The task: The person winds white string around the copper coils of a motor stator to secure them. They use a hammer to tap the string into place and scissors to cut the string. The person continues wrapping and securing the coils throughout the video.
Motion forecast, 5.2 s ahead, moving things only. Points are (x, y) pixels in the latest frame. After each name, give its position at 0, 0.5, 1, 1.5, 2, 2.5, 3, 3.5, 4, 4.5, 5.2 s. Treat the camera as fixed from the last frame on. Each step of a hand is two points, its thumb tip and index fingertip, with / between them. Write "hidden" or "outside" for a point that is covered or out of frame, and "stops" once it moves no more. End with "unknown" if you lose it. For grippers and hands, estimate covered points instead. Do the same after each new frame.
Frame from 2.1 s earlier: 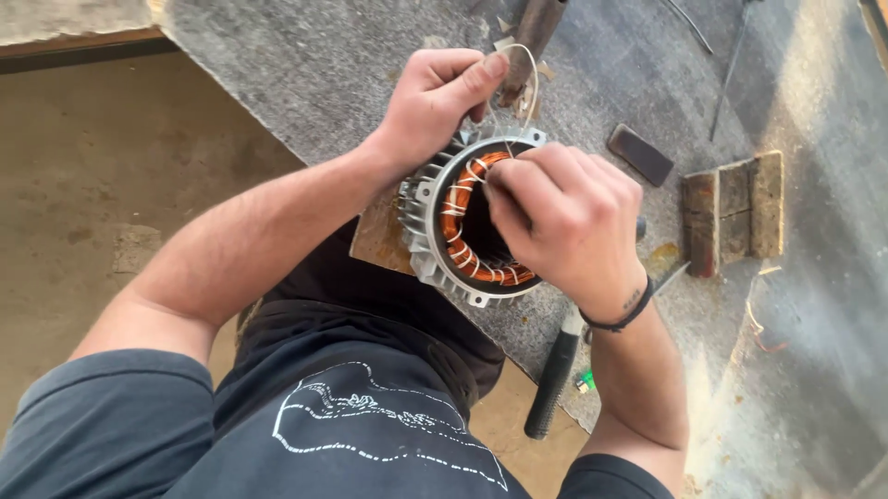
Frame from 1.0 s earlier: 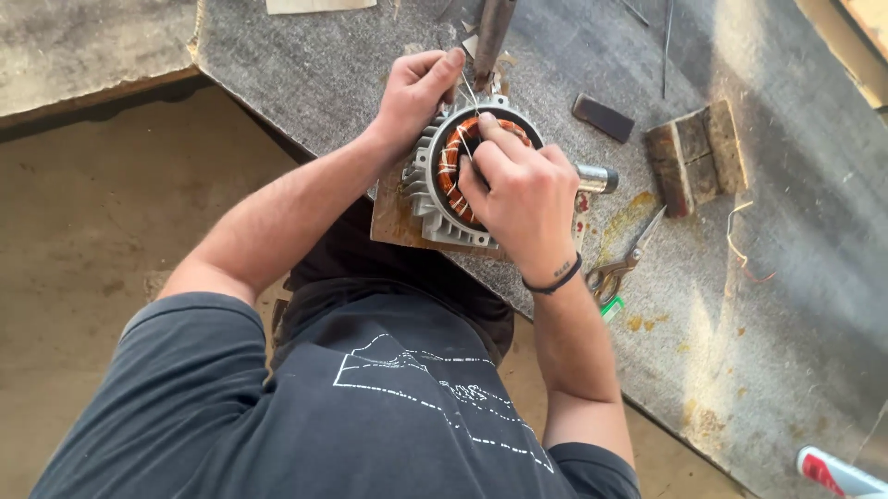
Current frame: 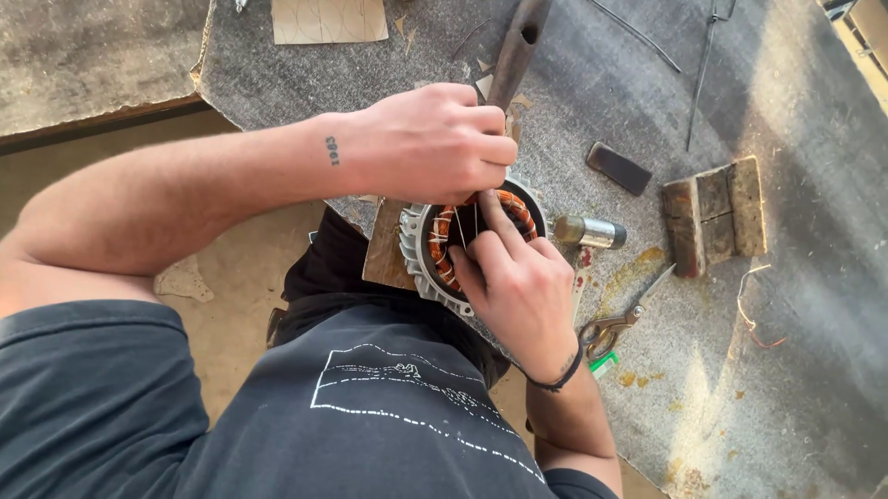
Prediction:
motor stator with copper coils: (475, 243) (477, 235) (481, 235) (486, 226) (485, 228) (483, 224) (484, 228) (478, 228) (485, 199) (489, 210) (487, 201)
white string: (461, 226) (486, 231) (488, 235) (490, 229) (497, 221) (488, 212) (494, 216) (490, 212) (444, 199) (461, 210) (455, 230)
left hand: (473, 194)/(469, 179) (470, 193)/(473, 177) (471, 199)/(468, 183) (467, 197)/(464, 183) (479, 198)/(504, 163) (464, 188)/(503, 169) (473, 190)/(493, 172) (461, 195)/(499, 189) (481, 256)/(498, 226) (481, 253)/(483, 242) (500, 262)/(472, 258)
right hand: (459, 252)/(485, 261) (453, 287)/(486, 281) (469, 315)/(504, 299) (462, 305)/(456, 290) (453, 294)/(453, 275) (426, 275)/(414, 235) (444, 276)/(432, 238) (435, 269)/(431, 237) (439, 245)/(444, 197) (479, 248)/(484, 210) (476, 255)/(471, 230)

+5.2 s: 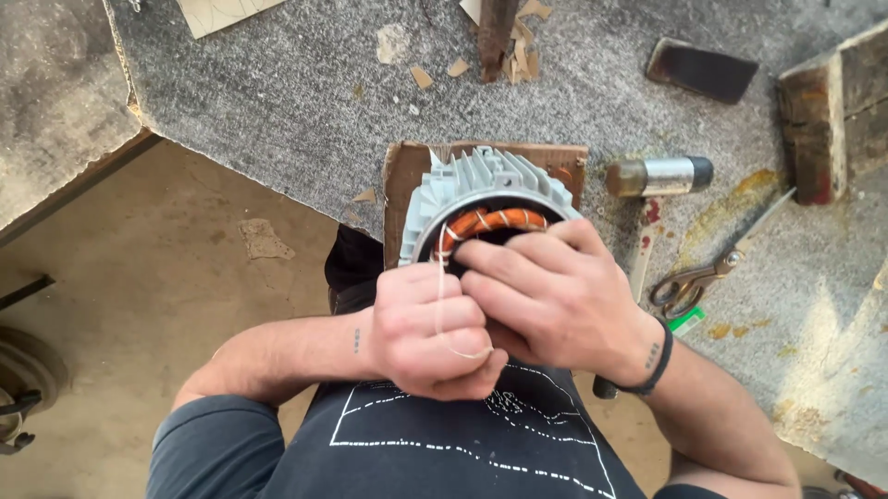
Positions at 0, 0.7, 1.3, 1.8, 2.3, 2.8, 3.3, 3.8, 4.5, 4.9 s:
motor stator with copper coils: (488, 229) (484, 209) (502, 201) (498, 204) (492, 241) (467, 235) (442, 212) (443, 210) (450, 206) (456, 201)
white string: (441, 298) (490, 278) (487, 283) (479, 291) (458, 288) (465, 282) (447, 272) (446, 272) (446, 268) (457, 271)
dark flat wedge tool: (701, 71) (701, 71) (701, 71) (701, 71) (697, 117) (528, 216) (480, 206) (491, 203) (464, 185) (478, 194)
left hand: (503, 341)/(465, 344) (502, 344)/(449, 351) (491, 345)/(428, 335) (477, 360)/(408, 338) (423, 361)/(360, 331) (430, 367)/(369, 331) (412, 359)/(360, 322) (410, 363)/(359, 321) (408, 368)/(368, 331) (416, 375)/(373, 329)
right hand: (479, 312)/(469, 278) (481, 340)/(489, 292) (467, 303)/(481, 271) (479, 304)/(474, 267) (688, 144)/(722, 112) (598, 249)/(563, 210) (561, 259)/(532, 211) (601, 262)/(546, 210) (572, 255)/(531, 200) (598, 258)/(545, 218)

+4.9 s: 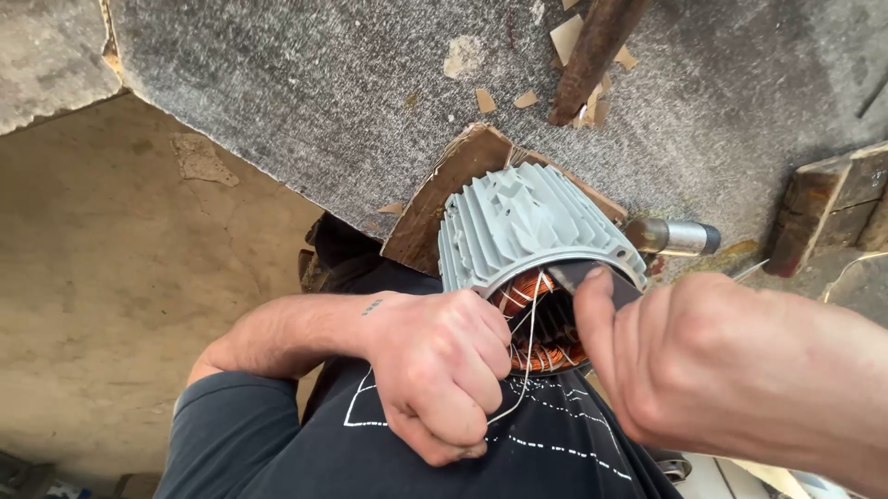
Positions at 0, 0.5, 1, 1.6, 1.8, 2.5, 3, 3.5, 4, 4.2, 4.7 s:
motor stator with copper coils: (538, 256) (551, 264) (547, 285) (552, 298) (555, 304) (566, 287) (561, 300) (562, 335) (539, 382) (502, 364) (482, 381)
white string: (531, 340) (534, 351) (518, 354) (499, 374) (494, 392) (460, 419) (475, 398) (493, 356) (521, 370) (513, 335) (494, 251)
dark flat wedge tool: (590, 280) (586, 284) (603, 288) (816, 469) outside (676, 485) outside (814, 355) (803, 263) stops
left hand: (485, 455)/(432, 391) (491, 452)/(437, 397) (483, 450)/(428, 398) (466, 445)/(410, 396) (463, 442)/(409, 397) (454, 444)/(400, 397) (453, 450)/(398, 407) (457, 440)/(397, 402) (500, 450)/(433, 442) (570, 425)/(504, 417) (471, 346)/(516, 298)
right hand: (673, 344)/(624, 289) (666, 345)/(614, 285) (623, 348)/(644, 309) (689, 469)/(637, 402) outside/(641, 431) (519, 416)/(554, 396) (619, 476)/(621, 422) unknown

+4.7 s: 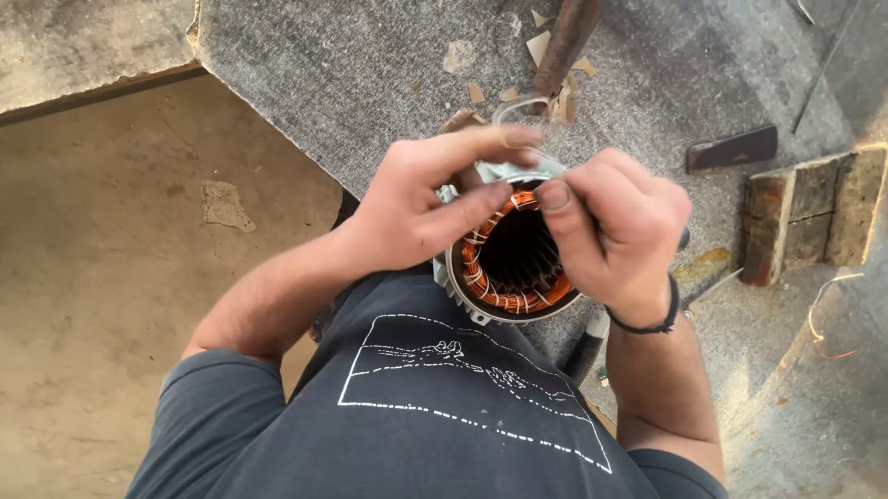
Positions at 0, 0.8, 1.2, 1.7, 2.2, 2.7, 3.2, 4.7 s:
motor stator with copper coils: (511, 243) (531, 234) (522, 237) (552, 233) (578, 239) (573, 241) (573, 238) (585, 236)
white string: (516, 105) (494, 88) (492, 90) (495, 88) (527, 129) (534, 161) (562, 217) (574, 220)
left hand: (502, 181)/(534, 128) (539, 170)/(523, 167) (533, 168)/(518, 168) (538, 174)/(525, 174) (544, 168)/(523, 167) (541, 165)/(516, 166) (542, 167)/(511, 168) (541, 153)/(502, 160)
right hand: (552, 175)/(563, 187) (540, 217)/(552, 196) (527, 211)/(543, 200) (573, 212)/(591, 199) (540, 283)/(566, 282) (562, 258)/(582, 268) (551, 282)/(570, 271) (591, 270)/(593, 243)

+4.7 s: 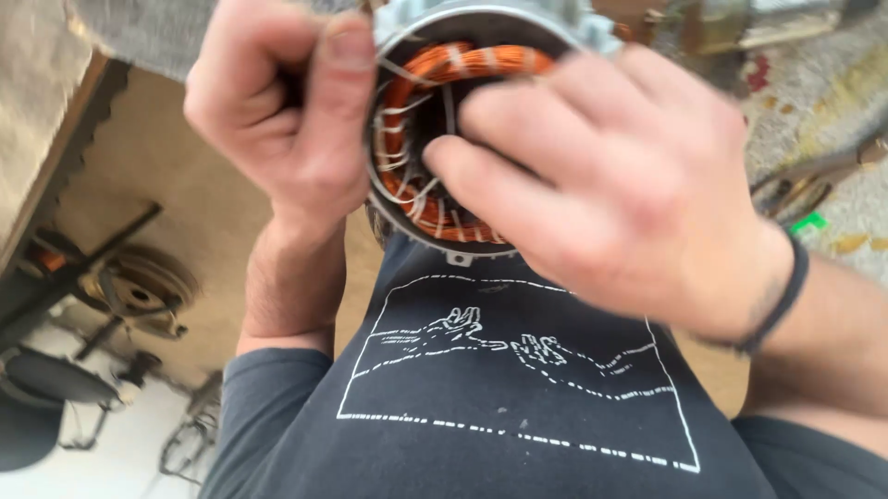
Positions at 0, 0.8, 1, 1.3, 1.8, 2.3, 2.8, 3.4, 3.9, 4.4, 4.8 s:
motor stator with copper coils: (479, 122) (482, 128) (496, 122) (493, 121) (474, 120) (467, 124) (434, 122) (430, 119) (438, 88) (478, 48) (496, 69)
white string: (447, 108) (431, 186) (436, 193) (500, 148) (489, 152) (383, 174) (421, 175) (441, 123) (478, 126) (539, 138) (550, 150)
left hand: (349, 33)/(325, 74) (393, 28)/(366, 69) (410, 30)/(380, 72) (411, 51)/(398, 56) (385, 148)/(377, 161) (484, 212)/(485, 188) (473, 216)/(460, 208) (460, 195)/(420, 220) (461, 207)/(428, 218) (483, 231)/(412, 239) (485, 268)/(415, 265)
right hand: (489, 177)/(453, 141) (474, 223)/(500, 234) (455, 241)/(507, 246) (446, 298)/(469, 273) (440, 299)/(407, 236) (426, 291)/(392, 236) (458, 83)/(429, 60) (435, 80)/(408, 58) (440, 176)/(414, 103) (451, 175)/(449, 127) (464, 213)/(472, 160)

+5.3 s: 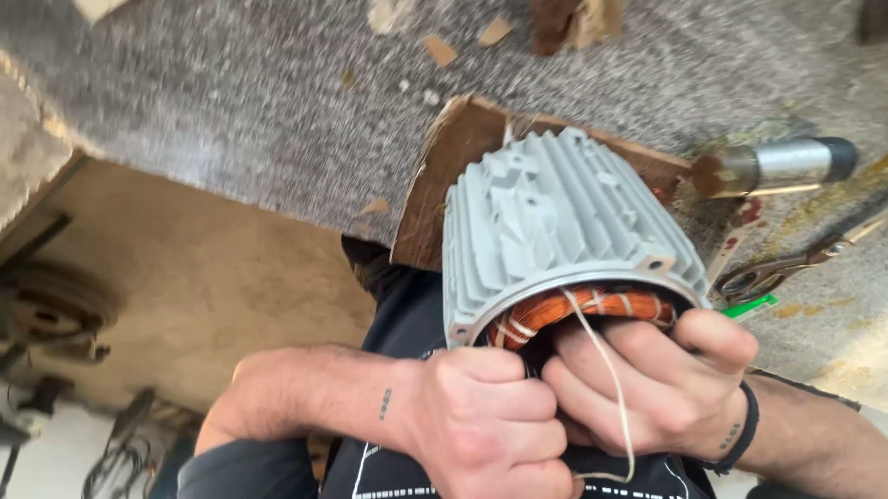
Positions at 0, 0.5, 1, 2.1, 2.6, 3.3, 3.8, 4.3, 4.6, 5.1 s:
motor stator with copper coils: (569, 249) (562, 260) (550, 351) (487, 438) (511, 430) (555, 416) (554, 429) (558, 414) (558, 427) (563, 411)
white string: (613, 371) (568, 388) (553, 433) (403, 360) (405, 315) (367, 346) (398, 377) (405, 344) (393, 369) (393, 367)
left hand: (533, 468)/(530, 466) (555, 480)/(489, 474) outside (470, 432)/(466, 399) (515, 379)/(472, 367) (509, 354)/(478, 355) (509, 350)/(475, 353) (522, 361)/(488, 361) (515, 356)/(483, 358) (511, 342)/(479, 347)
right hand: (557, 364)/(567, 365) (558, 380)/(569, 377) (518, 406)/(502, 388) (498, 394)/(529, 404) (569, 434)/(592, 443) (524, 394)/(553, 418) (543, 438)/(587, 462) (552, 398)/(591, 422) (535, 418)/(568, 450) (543, 416)/(581, 431)

